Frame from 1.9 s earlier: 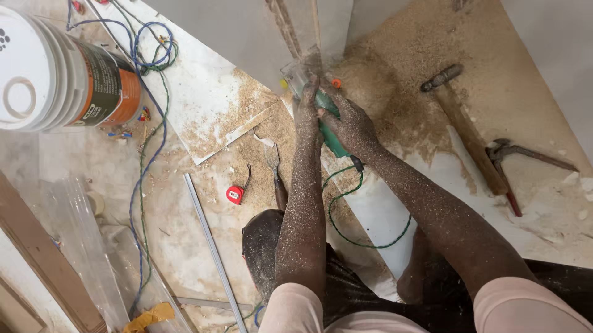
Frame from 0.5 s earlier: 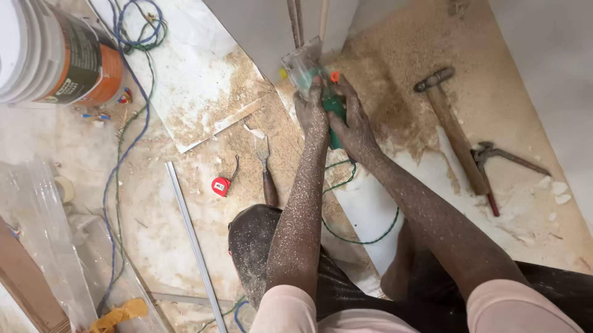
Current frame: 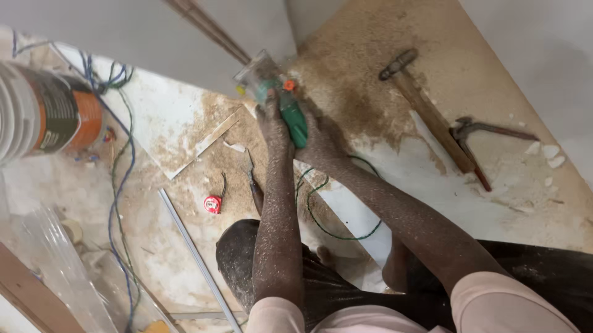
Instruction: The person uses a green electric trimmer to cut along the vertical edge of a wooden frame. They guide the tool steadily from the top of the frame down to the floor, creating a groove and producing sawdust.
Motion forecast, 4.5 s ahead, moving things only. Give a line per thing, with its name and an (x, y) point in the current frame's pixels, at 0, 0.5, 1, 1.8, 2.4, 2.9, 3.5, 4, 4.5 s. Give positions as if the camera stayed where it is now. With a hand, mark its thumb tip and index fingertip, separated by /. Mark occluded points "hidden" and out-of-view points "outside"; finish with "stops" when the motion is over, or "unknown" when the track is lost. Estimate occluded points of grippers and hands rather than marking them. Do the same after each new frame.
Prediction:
green electric trimmer: (281, 104) (288, 108) (298, 106) stops
left hand: (272, 93)/(269, 98) (276, 100)/(276, 100) (289, 94)/(283, 100) (285, 94)/(283, 99) (286, 93)/(282, 98) (284, 94)/(278, 100) (285, 95)/(280, 98) (285, 98)/(285, 100) (281, 100)/(281, 100)
right hand: (282, 150)/(302, 96) (290, 137)/(295, 118) (297, 144)/(313, 110) (299, 143)/(313, 112) (302, 132)/(311, 112) (299, 139)/(312, 114) (296, 151)/(313, 115) (298, 154)/(315, 119) (298, 152)/(316, 107)

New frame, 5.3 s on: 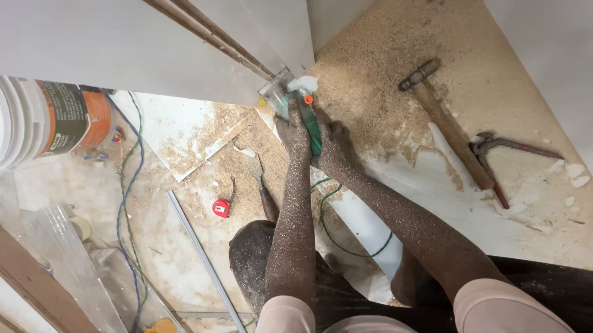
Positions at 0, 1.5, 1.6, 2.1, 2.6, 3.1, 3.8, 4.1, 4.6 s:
green electric trimmer: (302, 112) (257, 189) (256, 190) (255, 185) (272, 157) (301, 115) (298, 104) stops
left hand: (291, 101)/(288, 111) (241, 172)/(229, 177) (240, 173)/(228, 176) (237, 170)/(223, 172) (258, 138)/(240, 151) (295, 97)/(286, 108) (294, 86)/(284, 100) (296, 83)/(285, 94) (294, 85)/(283, 95)
right hand: (304, 157)/(323, 111) (286, 107)/(286, 89) (283, 117)/(279, 103) (266, 140)/(262, 119) (286, 136)/(285, 129) (302, 163)/(317, 99) (301, 151)/(310, 89) stops

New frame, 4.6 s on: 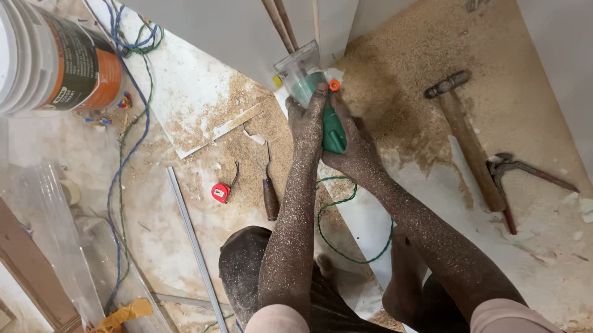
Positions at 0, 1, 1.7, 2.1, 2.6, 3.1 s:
green electric trimmer: (322, 106) (320, 113) (317, 117) (319, 117) stops
left hand: (322, 87)/(304, 93) (319, 94)/(301, 100) (315, 100)/(305, 102) (317, 100)/(305, 106) (316, 101)/(302, 109) (319, 101)/(303, 113)
right hand: (318, 157)/(338, 93) (311, 158)/(336, 102) (312, 162)/(333, 111) (314, 162)/(338, 111) stops

